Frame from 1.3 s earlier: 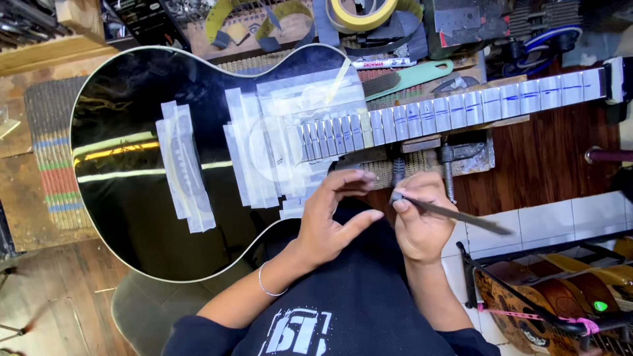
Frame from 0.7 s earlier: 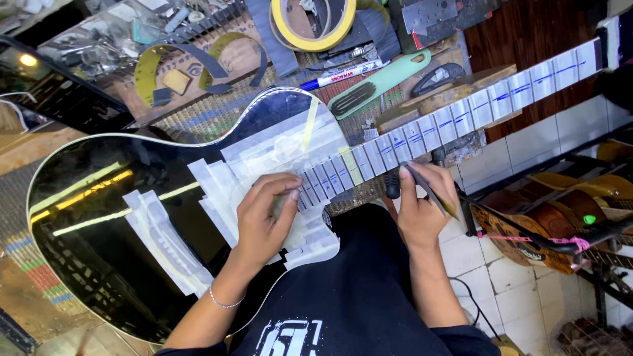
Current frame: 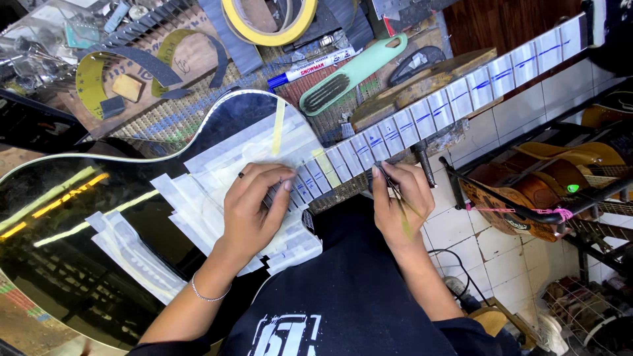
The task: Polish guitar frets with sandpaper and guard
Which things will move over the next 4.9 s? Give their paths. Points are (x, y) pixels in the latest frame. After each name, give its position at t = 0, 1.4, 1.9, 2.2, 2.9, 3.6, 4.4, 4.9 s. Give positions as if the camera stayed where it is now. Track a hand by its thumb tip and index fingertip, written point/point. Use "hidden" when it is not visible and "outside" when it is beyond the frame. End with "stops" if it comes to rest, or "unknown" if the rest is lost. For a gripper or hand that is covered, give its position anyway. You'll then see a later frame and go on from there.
folded grey and yellow sandpaper strip: (398, 198) (399, 195) (399, 201) (384, 190) (370, 173) (394, 206) (383, 200) (392, 200)
left hand: (288, 181)/(294, 175) (283, 176)/(294, 174) (284, 179)/(293, 176) (285, 180)/(294, 176) (284, 180)/(292, 178) (282, 182)/(291, 177) (281, 184)/(289, 179) (275, 188)/(287, 182)
right hand: (377, 166)/(380, 167) (378, 164)/(377, 170) (379, 167)/(378, 175) (372, 150)/(371, 159) (361, 144)/(371, 154) (377, 171)/(375, 178) (371, 165)/(375, 178) (372, 172)/(376, 184)

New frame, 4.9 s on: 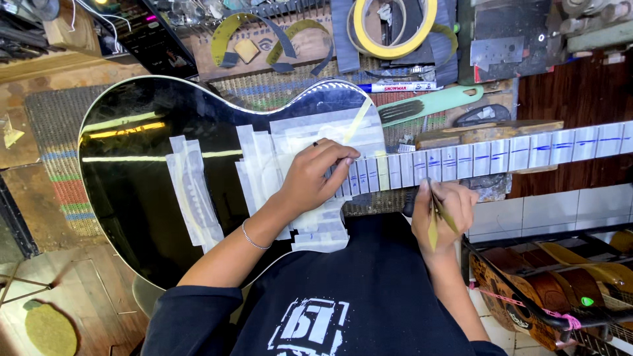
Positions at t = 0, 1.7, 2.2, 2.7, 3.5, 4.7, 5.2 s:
folded grey and yellow sandpaper strip: (436, 210) (440, 202) (443, 193) (434, 187) (443, 206) (444, 153) (441, 174)
right hand: (426, 180)/(426, 192) (423, 174)/(425, 190) (422, 170)/(427, 184) (423, 165)/(428, 183) (423, 181)/(424, 193) (421, 150)/(430, 159) (419, 157)/(428, 168)

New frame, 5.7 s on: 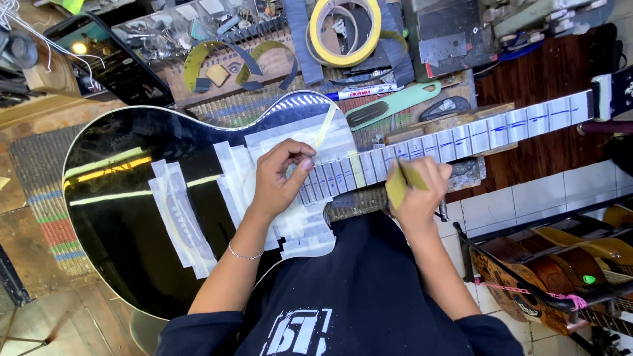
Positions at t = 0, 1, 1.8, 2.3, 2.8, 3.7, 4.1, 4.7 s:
folded grey and yellow sandpaper strip: (404, 179) (403, 202) (390, 159) (391, 159) (390, 164) (387, 155) (387, 158) (391, 161)
right hand: (391, 157)/(397, 170) (400, 171)/(401, 178) (398, 147)/(398, 162) (400, 148)/(401, 162) (398, 148)/(400, 162) (402, 150)/(401, 161) (396, 145)/(399, 158) (398, 147)/(400, 159)

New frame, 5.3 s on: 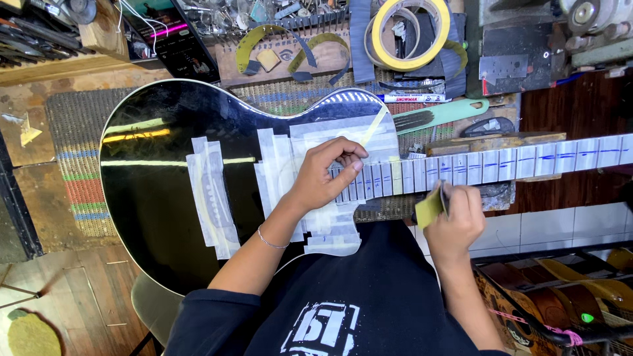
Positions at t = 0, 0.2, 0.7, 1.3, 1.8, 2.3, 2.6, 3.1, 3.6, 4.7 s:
folded grey and yellow sandpaper strip: (433, 205) (432, 175) (436, 164) (434, 196) (436, 202) (433, 203) (423, 170) (428, 186) (430, 200) (451, 213)
right hand: (442, 180)/(440, 194) (442, 161)/(443, 175) (440, 161)/(446, 178) (444, 176)/(441, 189) (442, 180)/(441, 191) (441, 178)/(442, 190) (449, 163)/(445, 171) (447, 169)/(443, 178) (447, 176)/(443, 186) (440, 191)/(439, 201)

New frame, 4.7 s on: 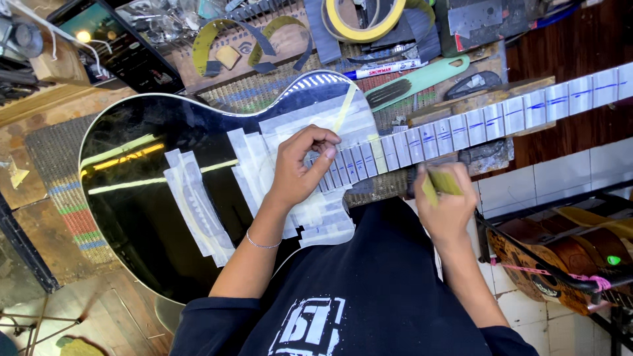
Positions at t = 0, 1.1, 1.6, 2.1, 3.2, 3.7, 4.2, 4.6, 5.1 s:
folded grey and yellow sandpaper strip: (438, 184) (448, 170) (452, 169) (442, 149) (448, 173) (441, 173) (435, 169) (440, 184) (435, 155)
right hand: (424, 163)/(423, 174) (424, 141)/(421, 147) (424, 142)/(421, 152) (419, 132)/(424, 144) (428, 146)/(429, 160) (429, 144)/(428, 156) (425, 136)/(428, 147) (429, 150)/(430, 158) (418, 133)/(424, 144)

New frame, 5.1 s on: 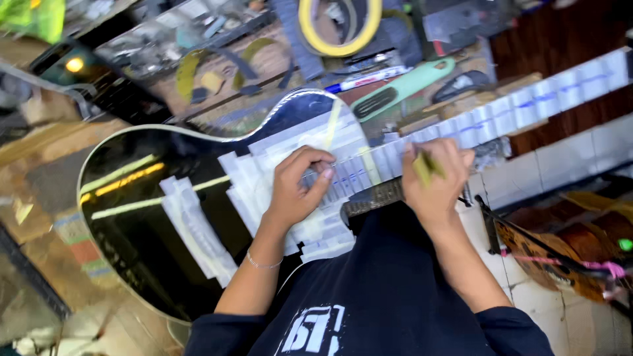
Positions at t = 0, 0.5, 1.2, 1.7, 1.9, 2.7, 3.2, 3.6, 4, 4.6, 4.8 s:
folded grey and yellow sandpaper strip: (426, 165) (426, 144) (437, 172) (431, 150) (443, 182) (436, 169) (440, 191) (426, 185) (423, 181) (419, 135) (439, 186)
right hand: (408, 144)/(415, 155) (403, 137)/(413, 149) (408, 153)/(417, 165) (407, 141)/(418, 150) (415, 162)/(419, 177) (414, 151)/(419, 163) (423, 166)/(427, 170) (419, 156)/(422, 164) (414, 153)/(416, 163) (410, 139)/(416, 145) (413, 178)/(424, 184)

